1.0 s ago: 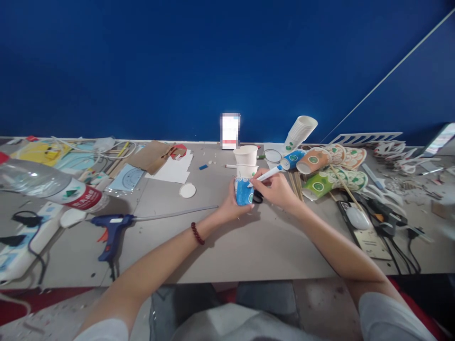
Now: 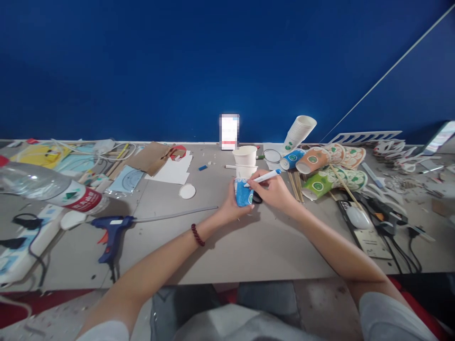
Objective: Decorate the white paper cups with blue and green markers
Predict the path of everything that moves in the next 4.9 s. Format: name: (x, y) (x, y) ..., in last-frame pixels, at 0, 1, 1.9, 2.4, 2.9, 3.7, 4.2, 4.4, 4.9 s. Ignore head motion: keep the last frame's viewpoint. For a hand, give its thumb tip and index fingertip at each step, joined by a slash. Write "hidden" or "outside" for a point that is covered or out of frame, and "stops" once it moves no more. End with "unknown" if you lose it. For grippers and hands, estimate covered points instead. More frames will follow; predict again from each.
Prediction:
white marker with blue end: (266, 176) (267, 178) (265, 179) (261, 184) (263, 179) (261, 183) (262, 179) (262, 181) (261, 183)
right hand: (248, 182)/(249, 187) (247, 181)/(249, 185) (248, 187)/(252, 192) stops

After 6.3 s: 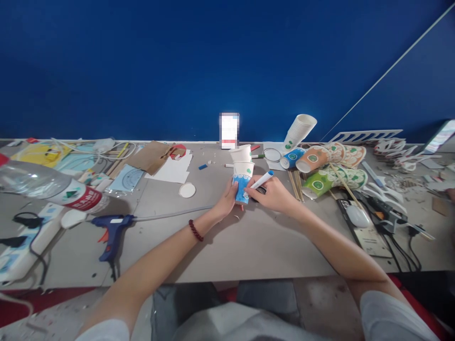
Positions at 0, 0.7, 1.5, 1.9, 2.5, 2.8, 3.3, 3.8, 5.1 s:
white marker with blue end: (260, 181) (261, 181) (261, 181) (262, 180) (260, 180) (260, 179) (257, 184) (258, 182) (267, 188)
left hand: (240, 179)/(244, 180) (240, 179)/(244, 182) (241, 180)/(244, 182) (241, 180)/(243, 182) (242, 180)/(243, 182) (242, 180)/(243, 182) (242, 182)/(244, 183) (242, 181)/(244, 183) (248, 189)/(235, 175)
right hand: (246, 190)/(250, 196) (246, 189)/(250, 195) (246, 190)/(249, 197) (246, 189)/(249, 196) (245, 189)/(248, 196) (245, 188)/(248, 196) (244, 189)/(248, 198) (244, 190)/(248, 198) (253, 183)/(255, 171)

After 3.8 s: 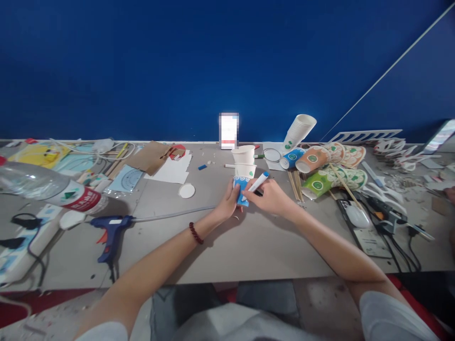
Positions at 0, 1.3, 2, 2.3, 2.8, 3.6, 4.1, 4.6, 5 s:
white marker with blue end: (257, 183) (266, 188) (269, 188) (274, 182) (261, 179) (257, 182) stops
left hand: (241, 182)/(243, 183) (247, 189)/(234, 176) (232, 176)/(241, 183) (235, 183)/(245, 183) (231, 174)/(245, 183) (235, 176)/(246, 183) (234, 178)/(246, 182) (233, 176)/(246, 184) (231, 176)/(246, 184)
right hand: (243, 190)/(248, 199) (253, 183)/(255, 171) (261, 183)/(255, 173) (258, 178)/(252, 177) (243, 183)/(244, 185) (243, 187)/(243, 193) stops

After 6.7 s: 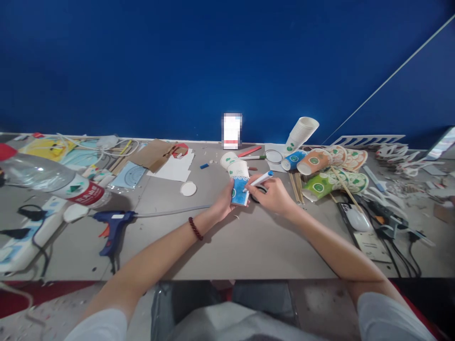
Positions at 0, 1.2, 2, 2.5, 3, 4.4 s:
stacked paper cups with blue coloring: (240, 178) (240, 178) (240, 179) (241, 179) (240, 179) (231, 175)
left hand: (234, 175)/(247, 185) (233, 175)/(247, 185) (235, 175)/(248, 184) (235, 175)/(248, 184) (234, 175)/(248, 183) (222, 175)/(239, 178)

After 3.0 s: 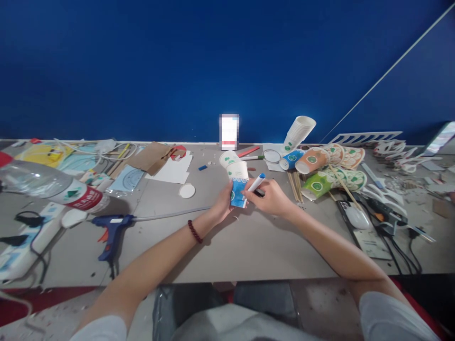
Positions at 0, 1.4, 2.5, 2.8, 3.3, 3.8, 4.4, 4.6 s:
stacked paper cups with blue coloring: (239, 180) (229, 176) (236, 177) (230, 182) (227, 184) stops
white marker with blue end: hidden (261, 182) (250, 186) (244, 191) (246, 191) (256, 185) (262, 184) (270, 196)
blue marker cap: (203, 168) (203, 168) (203, 167) (203, 167) (207, 164) (221, 170) (233, 175) (239, 188)
left hand: (233, 176)/(247, 184) (221, 177)/(237, 179) (206, 165)/(204, 153) (204, 170)/(203, 168) (209, 166)/(209, 166) (226, 173)/(225, 170) (242, 179)/(238, 178) (248, 192)/(246, 191)

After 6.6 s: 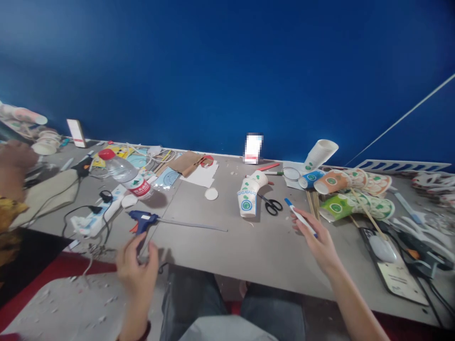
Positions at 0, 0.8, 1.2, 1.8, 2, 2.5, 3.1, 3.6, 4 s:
white marker with blue end: (304, 222) (283, 195) (288, 201) stops
blue marker cap: (289, 203) (278, 188) stops
white marker with green end: (272, 172) (272, 172) (272, 172) (269, 172) (279, 162) (285, 242) (283, 302) (280, 227) (272, 199)
green marker cap: (280, 173) (280, 173) (280, 173) (271, 198) (267, 209) (254, 245) (234, 297) (226, 199) (228, 188)
left hand: (153, 242)/(148, 235) (222, 229)/(227, 221) (238, 190)/(240, 185) (233, 190)/(235, 187) (233, 188)/(235, 186) (254, 249)/(249, 249) (228, 288)/(218, 287) (223, 203)/(225, 205) (228, 189)/(228, 192)
right hand: (296, 219)/(291, 210) (285, 205)/(278, 198) (281, 183)/(273, 178) (275, 175)/(271, 177) (278, 170)/(276, 171) (261, 246)/(256, 247) (286, 313)/(261, 316) (266, 228)/(255, 219) (265, 201)/(265, 182)

